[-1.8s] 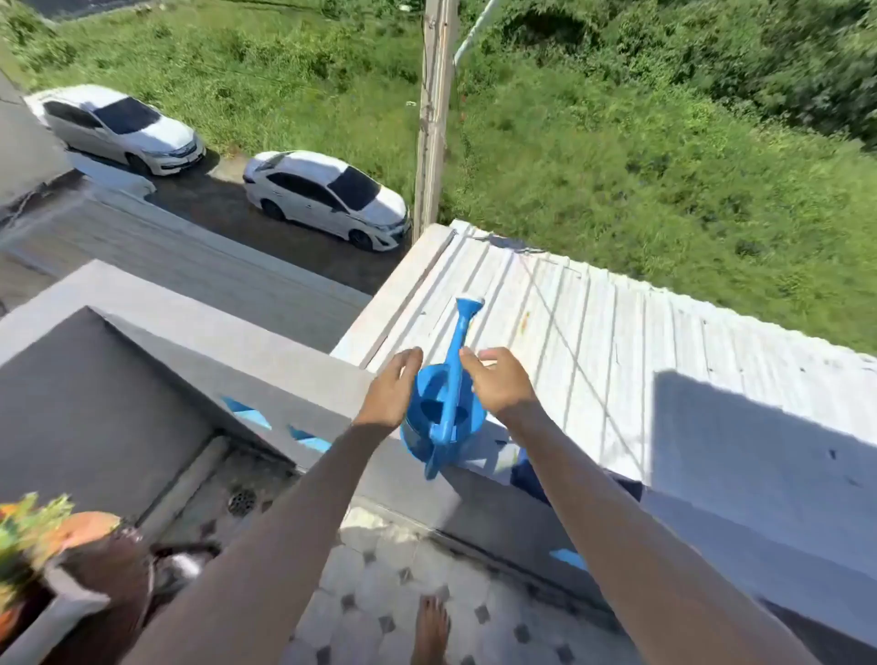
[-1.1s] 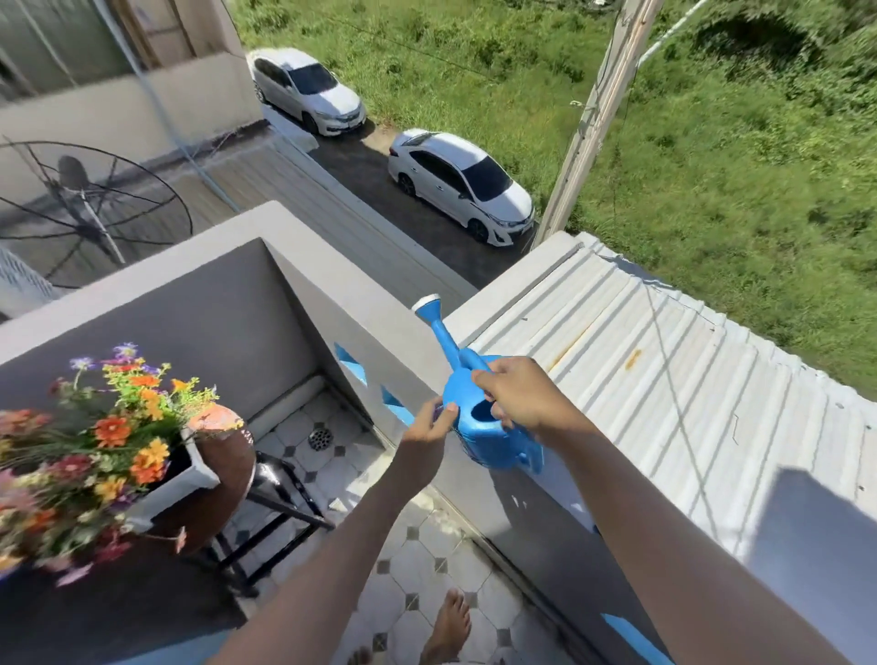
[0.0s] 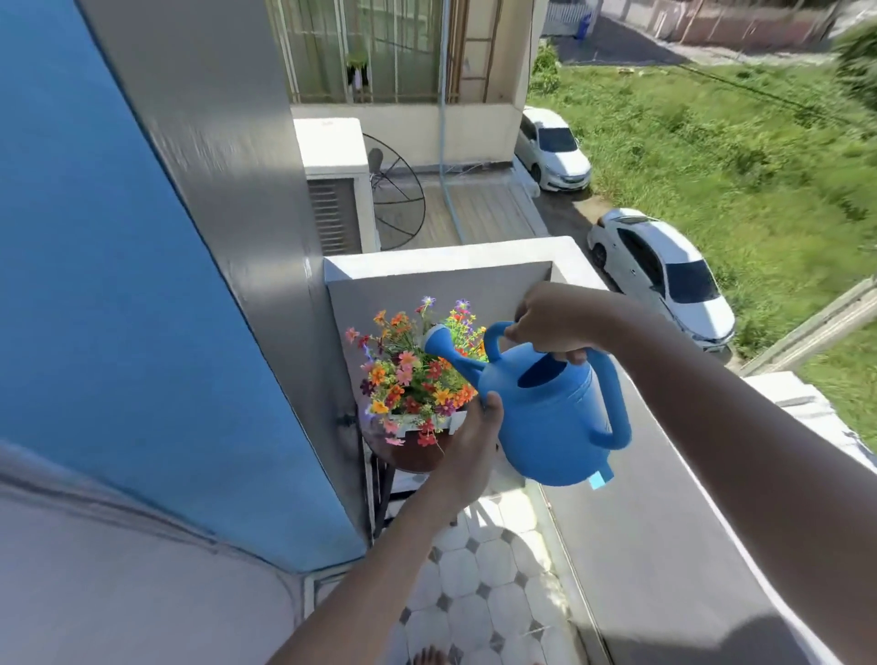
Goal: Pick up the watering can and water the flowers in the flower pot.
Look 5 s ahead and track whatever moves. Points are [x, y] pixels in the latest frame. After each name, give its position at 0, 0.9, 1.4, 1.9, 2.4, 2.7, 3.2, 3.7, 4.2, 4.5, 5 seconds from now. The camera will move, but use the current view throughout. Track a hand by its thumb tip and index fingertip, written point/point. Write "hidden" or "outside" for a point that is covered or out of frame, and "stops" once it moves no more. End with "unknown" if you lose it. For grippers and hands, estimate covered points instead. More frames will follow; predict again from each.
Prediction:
blue plastic watering can: [547, 411] [557, 414] [579, 407] [563, 390] [555, 409] [581, 421] [589, 417] [595, 437] [735, 475] [824, 520] [827, 529]
left hand: [498, 392]/[512, 380] [512, 406]/[520, 402] [526, 386]/[534, 412] [517, 366]/[524, 365] [506, 396]/[520, 385] [530, 419]/[533, 395] [534, 399]/[543, 390] [570, 420]/[566, 404] [702, 449]/[712, 460] [813, 490]/[805, 493] [825, 490]/[812, 496]
right hand: [516, 325]/[539, 345] [503, 339]/[528, 347] [547, 324]/[561, 338] [529, 307]/[544, 325] [506, 325]/[524, 339] [524, 344]/[542, 357] [549, 327]/[565, 341] [602, 373]/[611, 396] [773, 469]/[768, 481] [862, 501]/[851, 505] [868, 510]/[849, 504]

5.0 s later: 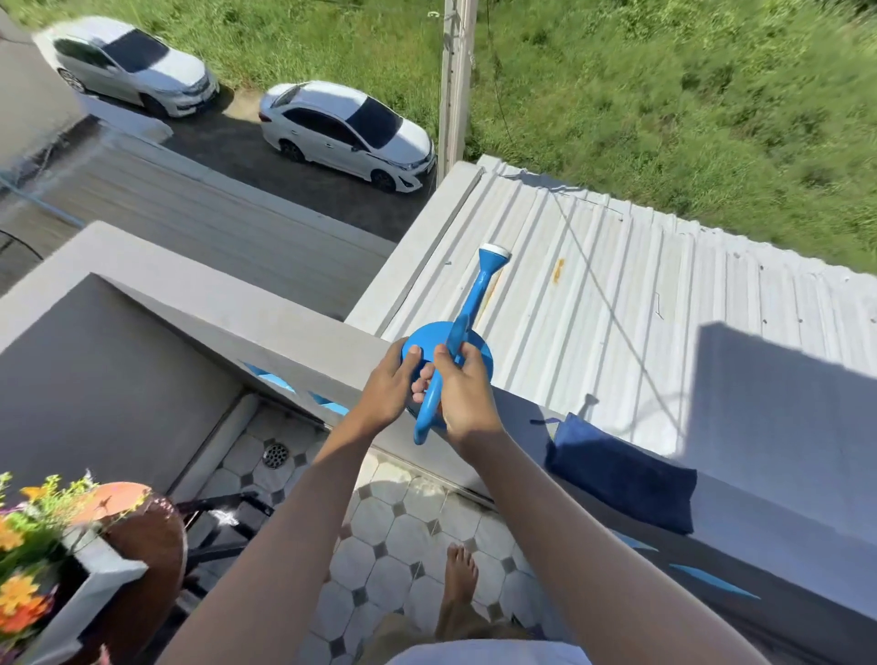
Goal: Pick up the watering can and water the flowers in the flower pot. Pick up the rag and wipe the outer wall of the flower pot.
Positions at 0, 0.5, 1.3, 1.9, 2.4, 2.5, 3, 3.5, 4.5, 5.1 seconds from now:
dark blue rag: [622, 473] [622, 473] [632, 479] [616, 470] [311, 547] [211, 596] [135, 540] [157, 481] outside outside
white flower pot with colorful flowers: [58, 583] [58, 583] [58, 583] [58, 583] [58, 583] [58, 583] [46, 602] [91, 598] outside outside
left hand: [418, 344]/[425, 347] [415, 336]/[403, 335] [613, 463]/[608, 437] [589, 490]/[584, 450] [299, 539]/[324, 536] [190, 554]/[226, 538] [45, 587]/[91, 588] [82, 582]/[97, 564] outside outside
right hand: [440, 346]/[433, 347] [453, 357]/[440, 378] [656, 481]/[696, 479] [616, 461]/[630, 461] [355, 452]/[371, 431] [278, 468]/[307, 462] [130, 519]/[142, 528] [140, 469]/[164, 458] outside outside

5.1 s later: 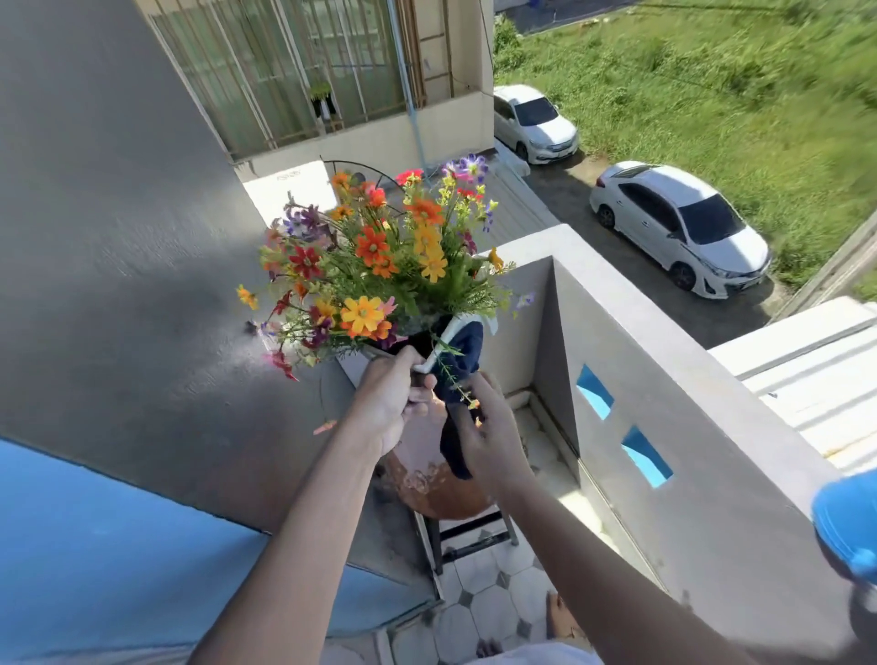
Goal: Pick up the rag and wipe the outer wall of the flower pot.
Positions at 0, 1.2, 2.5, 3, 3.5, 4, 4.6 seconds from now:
dark blue rag: [459, 377] [475, 371] [536, 384] [501, 390] [523, 337] [499, 307] [500, 340]
white flower pot with colorful flowers: [397, 315] [411, 297] [464, 311] [449, 308] [443, 313] [409, 288] [424, 299]
left hand: [420, 364]/[417, 371] [445, 351]/[455, 360] [374, 316]/[386, 330] [466, 328]/[468, 349] [447, 360]/[464, 377] [433, 336]/[452, 355] [436, 342]/[454, 355]
right hand: [459, 407]/[445, 390] [484, 343]/[480, 333] [552, 297]/[566, 292] [506, 317]/[517, 322] [526, 305]/[524, 306] [485, 333]/[486, 290] [506, 315]/[503, 289]

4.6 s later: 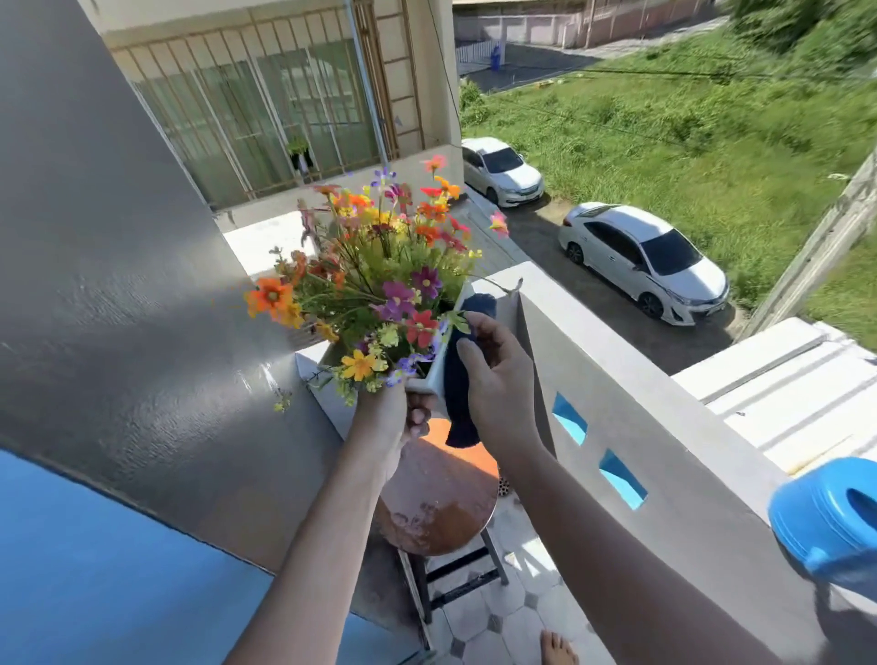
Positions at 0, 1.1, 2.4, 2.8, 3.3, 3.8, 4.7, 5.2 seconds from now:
dark blue rag: [462, 367] [462, 350] [518, 375] [529, 374] [529, 386] [512, 419] [487, 414] [502, 347]
white flower pot with colorful flowers: [391, 333] [390, 319] [424, 338] [424, 336] [425, 339] [442, 348] [433, 332] [423, 341]
left hand: [405, 373]/[421, 384] [408, 364]/[424, 375] [359, 376]/[365, 389] [365, 369]/[358, 378] [363, 366]/[373, 385] [357, 332]/[376, 363] [444, 362]/[460, 388] [420, 374]/[443, 389]
right hand: [466, 344]/[462, 322] [461, 325]/[459, 302] [516, 309]/[495, 305] [503, 316]/[505, 324] [503, 291]/[493, 301] [513, 342]/[516, 341] [489, 362]/[496, 369] [530, 327]/[540, 299]

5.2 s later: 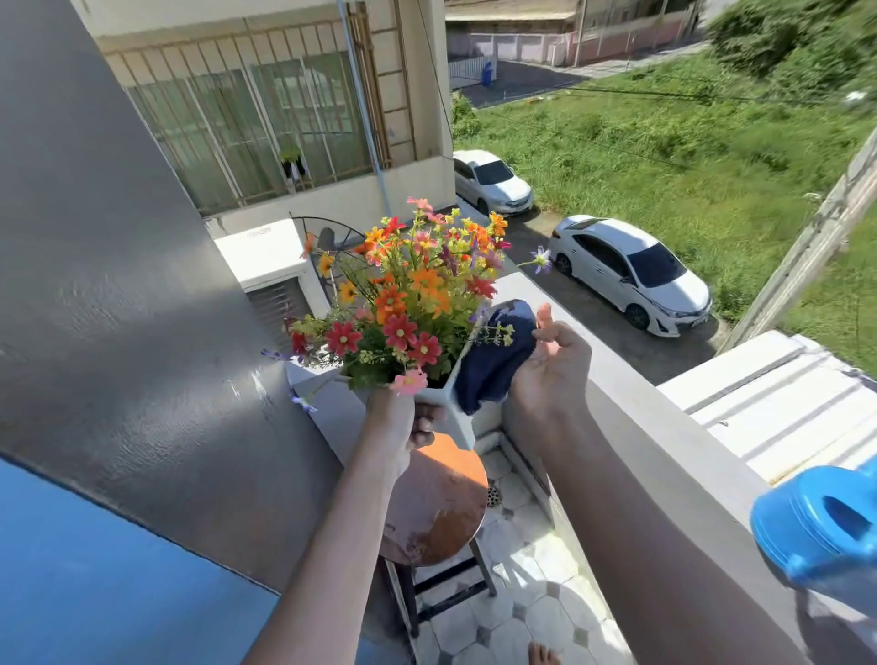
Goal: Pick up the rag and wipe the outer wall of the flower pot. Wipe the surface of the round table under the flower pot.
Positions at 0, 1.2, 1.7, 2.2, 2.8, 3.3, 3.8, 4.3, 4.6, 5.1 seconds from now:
dark blue rag: [493, 357] [456, 400] [489, 337] [501, 366] [511, 364] [518, 363] [459, 403] [376, 467] [376, 517] [431, 419]
white flower pot with colorful flowers: [415, 350] [390, 329] [404, 330] [415, 349] [436, 364] [431, 357] [379, 342] [333, 343] [333, 365] [337, 369]
left hand: [413, 383]/[435, 397] [396, 368]/[416, 377] [402, 378]/[423, 385] [380, 390]/[395, 400] [365, 384]/[374, 400] [389, 370]/[401, 399] [363, 379]/[386, 376] [327, 377]/[346, 378] [321, 392]/[340, 389] [325, 404]/[345, 404]
right hand: [520, 337]/[530, 310] [448, 381]/[453, 361] [496, 316]/[504, 299] [492, 320]/[485, 327] [487, 350]/[491, 364] [519, 347]/[508, 331] [465, 386]/[458, 376] [397, 485]/[377, 476] [390, 551]/[368, 537] [434, 439]/[426, 427]

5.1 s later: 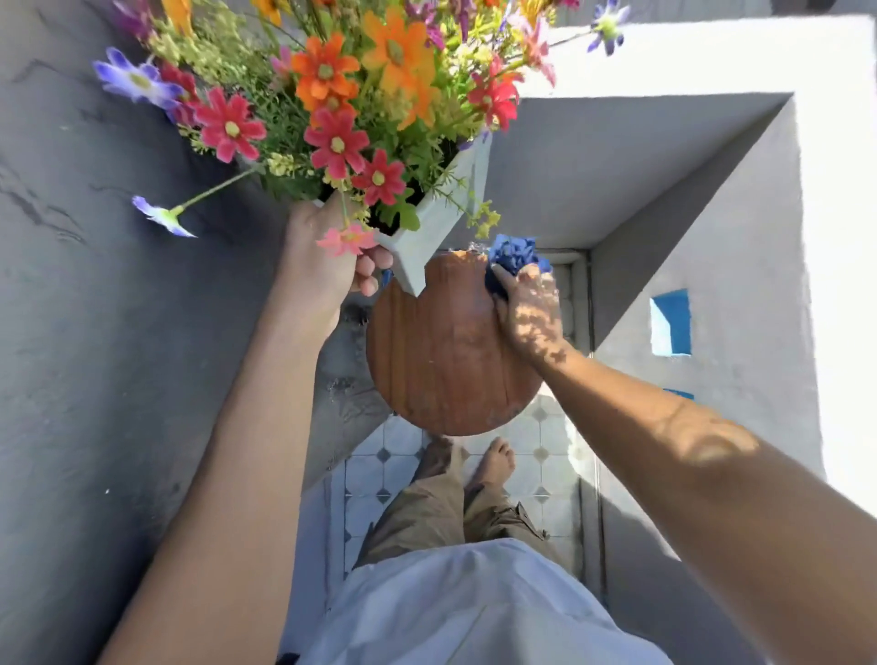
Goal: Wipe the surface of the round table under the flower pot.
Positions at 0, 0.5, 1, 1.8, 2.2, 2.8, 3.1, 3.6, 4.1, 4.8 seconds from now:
dark blue rag: [514, 263] [485, 272] [416, 373] [427, 385] [489, 377] [483, 353] [475, 374] [478, 346] [454, 274] [505, 329]
white flower pot with colorful flowers: [384, 154] [385, 164] [384, 182] [399, 238] [391, 242] [390, 203] [381, 210] [381, 199] stops
left hand: [341, 221]/[378, 240] [348, 218]/[381, 244] [348, 226]/[375, 252] [354, 303]/[395, 309] [347, 306]/[388, 317] [342, 274]/[383, 277] [337, 270]/[376, 282] [338, 261]/[375, 269] [340, 247]/[372, 258] [338, 246]/[368, 261]
right hand: [503, 295]/[500, 269] [458, 299]/[451, 275] [422, 410]/[402, 384] [422, 427]/[406, 398] [500, 417]/[482, 393] [491, 348]/[485, 324] [503, 366]/[503, 338] [481, 389]/[470, 353] [417, 303]/[427, 264] [504, 366]/[520, 329]

